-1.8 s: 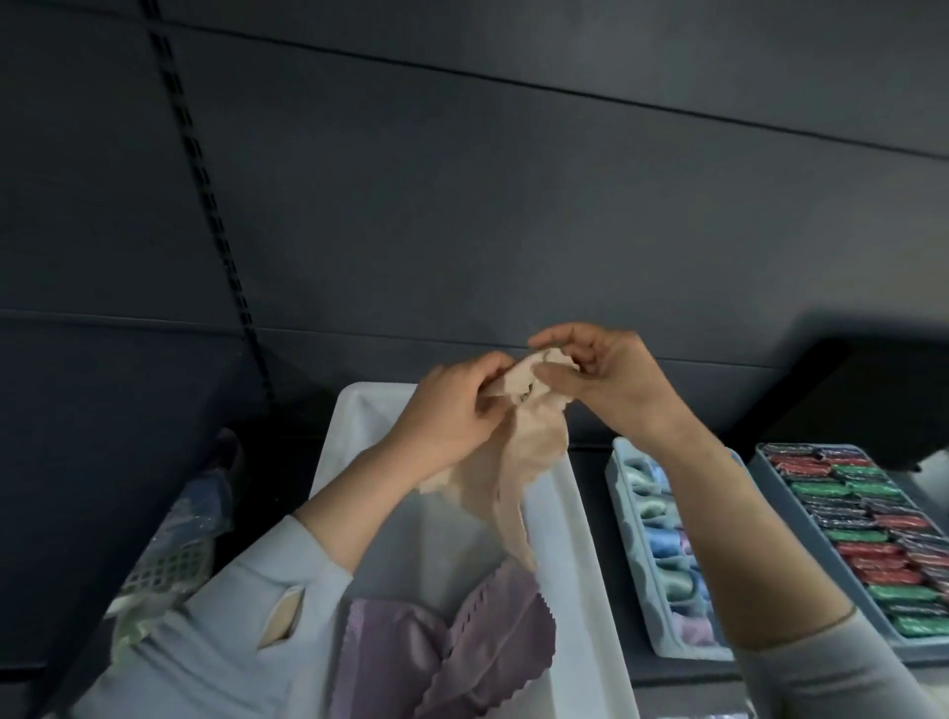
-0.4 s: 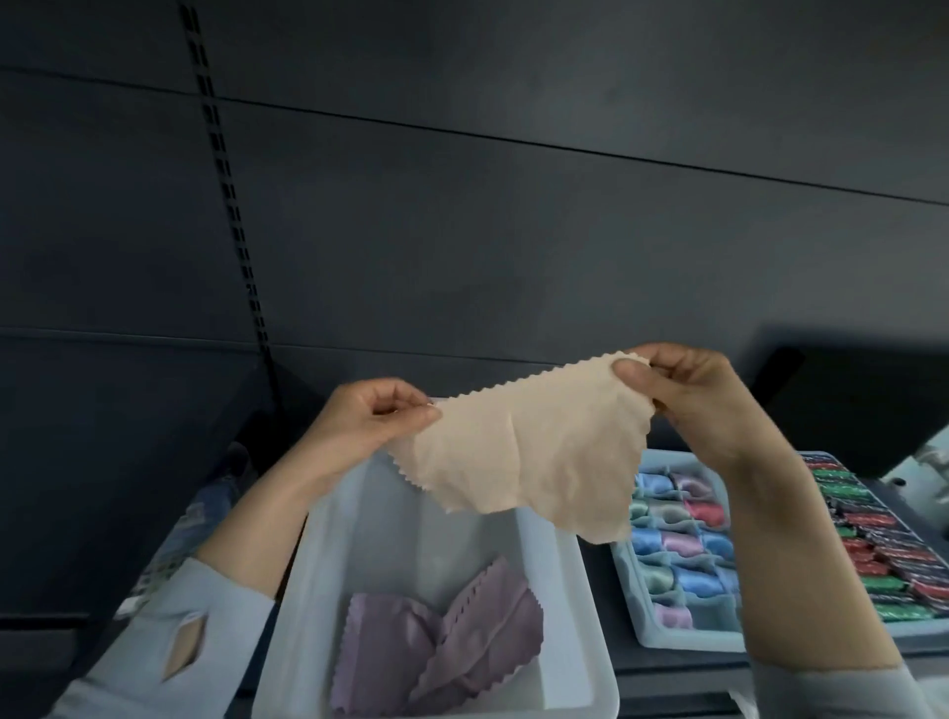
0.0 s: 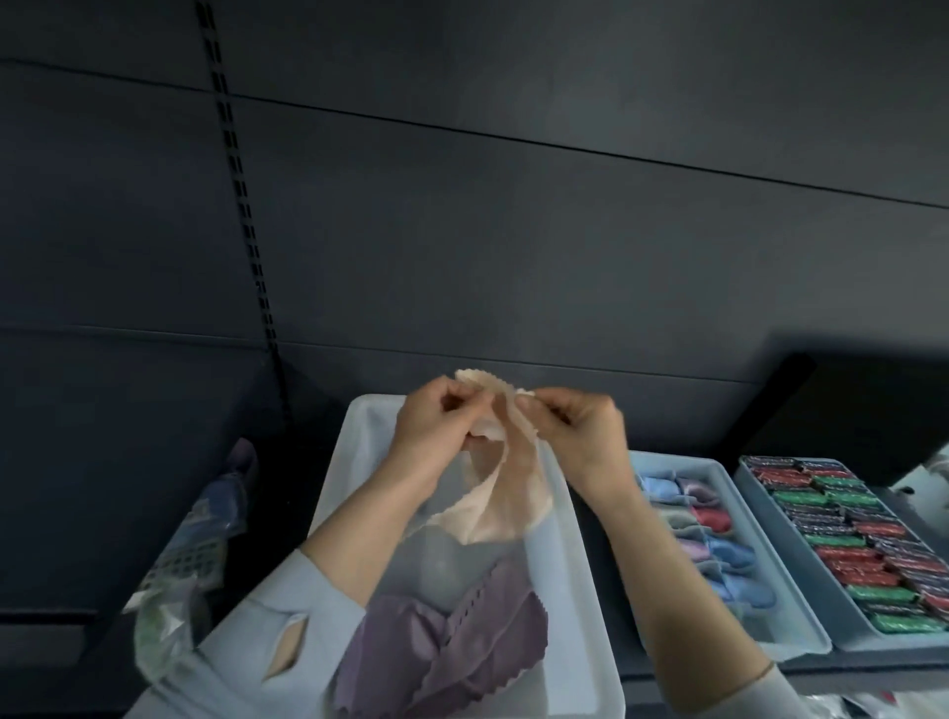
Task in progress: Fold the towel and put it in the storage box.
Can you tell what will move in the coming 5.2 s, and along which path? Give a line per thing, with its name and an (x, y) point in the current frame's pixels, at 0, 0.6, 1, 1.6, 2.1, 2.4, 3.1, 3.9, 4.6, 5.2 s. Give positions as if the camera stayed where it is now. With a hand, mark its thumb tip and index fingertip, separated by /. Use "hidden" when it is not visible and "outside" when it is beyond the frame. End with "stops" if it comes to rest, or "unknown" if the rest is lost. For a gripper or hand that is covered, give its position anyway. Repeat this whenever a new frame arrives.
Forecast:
beige cloth with zigzag edges: (501, 471) (496, 480) (487, 509) (562, 451) (536, 464) (483, 471) (519, 458) (530, 454) (522, 424) (521, 517)
left hand: (488, 395)/(482, 404) (486, 391)/(482, 372) (499, 419)/(522, 375) (514, 443)/(513, 371) (455, 433)/(446, 439) (501, 408)/(506, 423) (503, 414)/(486, 414) (487, 377)/(480, 385) (517, 367)/(502, 339) (504, 470)/(508, 465)
right hand: (519, 400)/(517, 414) (513, 408)/(506, 410) (522, 402)/(512, 408) (557, 375)/(548, 378) (635, 356)/(632, 364) (515, 410)/(506, 410) (553, 408)/(550, 401) (578, 388)/(586, 399) (557, 350)/(537, 349) (525, 460)/(517, 460)

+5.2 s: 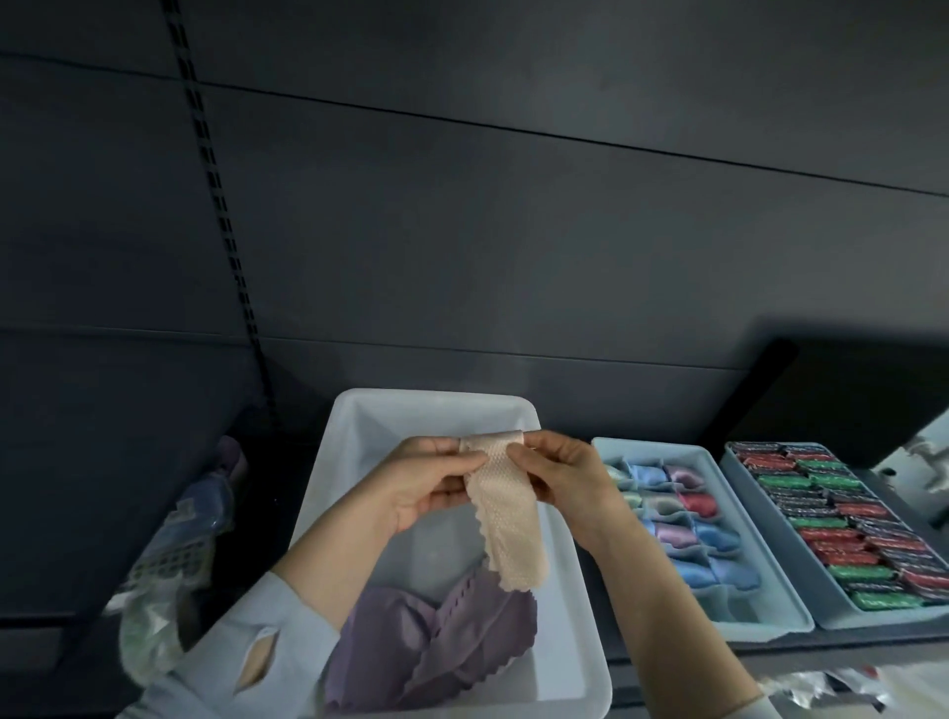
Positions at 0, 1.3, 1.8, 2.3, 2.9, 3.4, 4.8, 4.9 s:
beige cloth with zigzag edges: (507, 507) (496, 422) (499, 412) (509, 451) (656, 538) (749, 584) (707, 607) (707, 607)
purple cloth with zigzag edges: (433, 640) (433, 640) (433, 640) (433, 640) (433, 640) (433, 640) (465, 635) (457, 634)
left hand: (489, 460)/(493, 456) (487, 423)/(498, 416) (485, 445)/(506, 408) (503, 461)/(507, 433) (619, 512)/(628, 526) (683, 605)/(688, 585) (457, 617)/(437, 605) (454, 598)/(447, 596)
right hand: (511, 450)/(503, 450) (503, 461)/(502, 412) (516, 422)/(538, 427) (525, 455)/(509, 473) (651, 530)/(649, 537) (755, 597)/(735, 581) (512, 552)/(495, 550) (500, 571)/(490, 570)

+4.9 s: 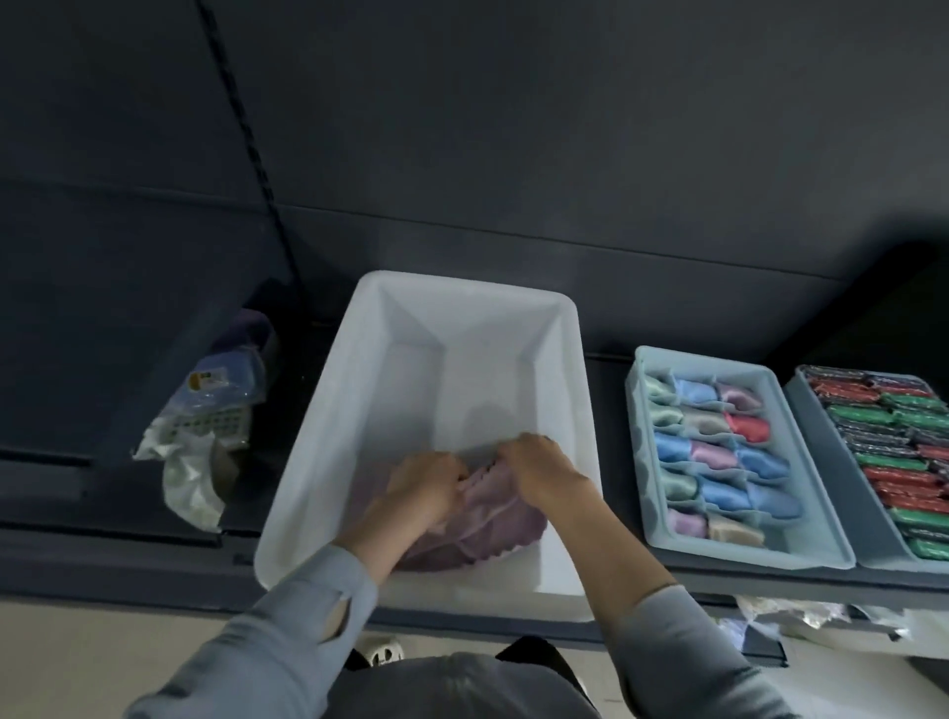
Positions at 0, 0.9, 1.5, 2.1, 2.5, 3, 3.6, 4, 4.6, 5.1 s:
purple cloth with zigzag edges: (467, 519) (505, 404) (486, 333) (493, 275) (464, 313) (495, 302) (506, 291) (506, 345) (510, 340) (538, 325)
left hand: (468, 487)/(462, 484) (472, 355)/(493, 336) (485, 296)/(492, 277) (465, 231)/(468, 225) (468, 216)/(474, 225) (499, 215)/(499, 218) (518, 226)/(534, 218) (508, 255)/(528, 286) (485, 328)/(501, 318) (529, 294)/(545, 323)
right hand: (517, 468)/(507, 466) (537, 331)/(517, 319) (461, 353)/(491, 322) (575, 241)/(591, 247) (544, 252)/(562, 264) (548, 235)/(575, 249) (570, 205)/(559, 192) (533, 316)/(522, 332) (565, 342)/(542, 342) (598, 291)/(577, 297)

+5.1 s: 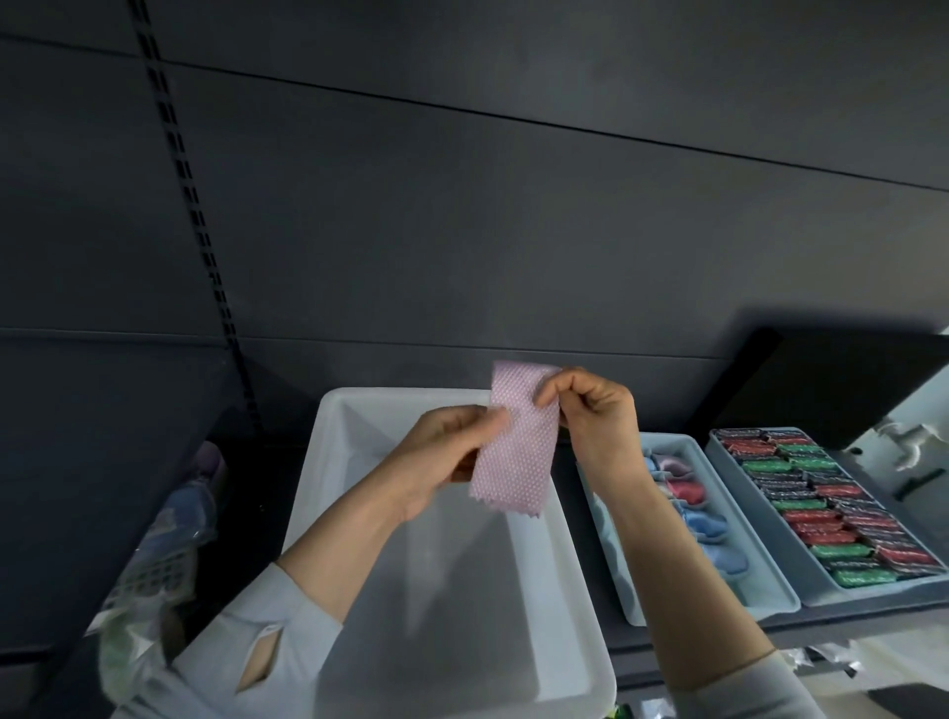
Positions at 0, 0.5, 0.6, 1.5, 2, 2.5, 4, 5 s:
purple cloth with zigzag edges: (517, 437) (472, 440) (472, 442) (498, 473) (643, 549) (742, 583) (736, 604) (736, 604)
left hand: (502, 408)/(516, 430) (476, 421)/(485, 423) (477, 429)/(485, 426) (495, 484)/(500, 453) (611, 530)/(663, 538) (721, 601)/(705, 583) (630, 451)/(635, 445) (595, 486)/(605, 476)
right hand: (554, 397)/(541, 406) (499, 463)/(488, 416) (495, 468)/(484, 437) (514, 488)/(498, 475) (663, 516)/(660, 531) (773, 595)/(767, 579) (686, 449)/(668, 447) (642, 459)/(632, 453)

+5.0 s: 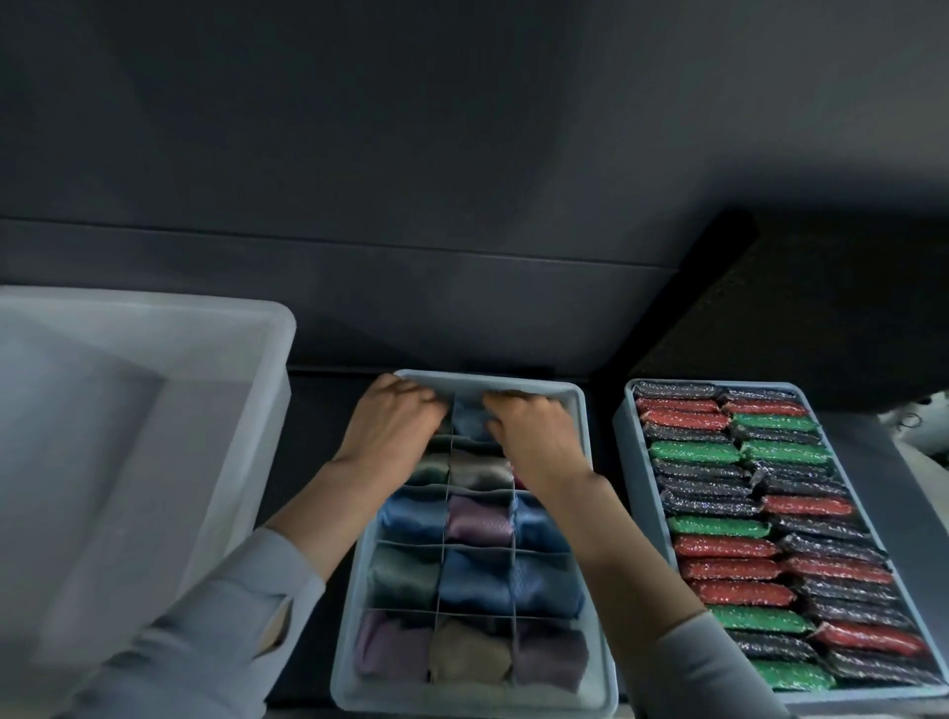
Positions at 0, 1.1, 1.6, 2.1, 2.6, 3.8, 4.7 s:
left hand: (412, 450)/(428, 438) (389, 504)/(418, 483) (423, 482)/(451, 454) (475, 471)/(497, 462) (471, 473)/(501, 448) (405, 516)/(426, 496) (386, 596)/(404, 597)
right hand: (496, 417)/(487, 406) (483, 469)/(473, 452) (559, 464)/(544, 437) (551, 483)/(527, 476) (536, 479)/(529, 465) (488, 530)/(482, 513) (478, 581)/(449, 542)

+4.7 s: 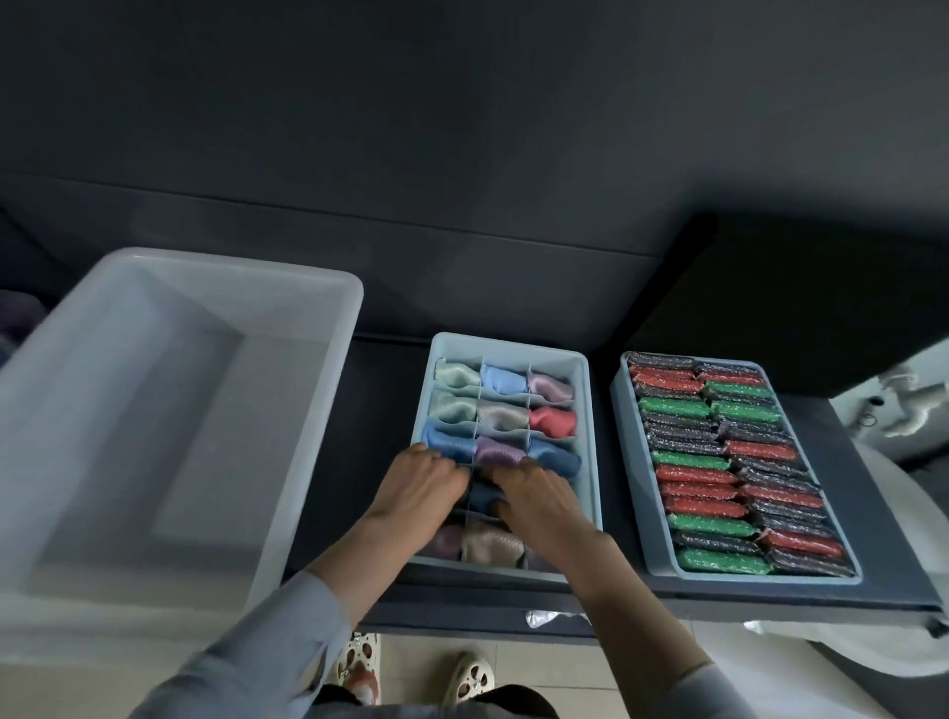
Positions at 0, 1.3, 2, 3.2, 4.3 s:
left hand: (430, 500)/(444, 501) (471, 455)/(494, 454) (458, 487)/(472, 498) (420, 484)/(434, 486) (722, 455)/(700, 395)
right hand: (501, 492)/(478, 465) (553, 504)/(537, 496) (527, 532)/(545, 526) (456, 501)/(459, 485) (744, 461)/(750, 422)

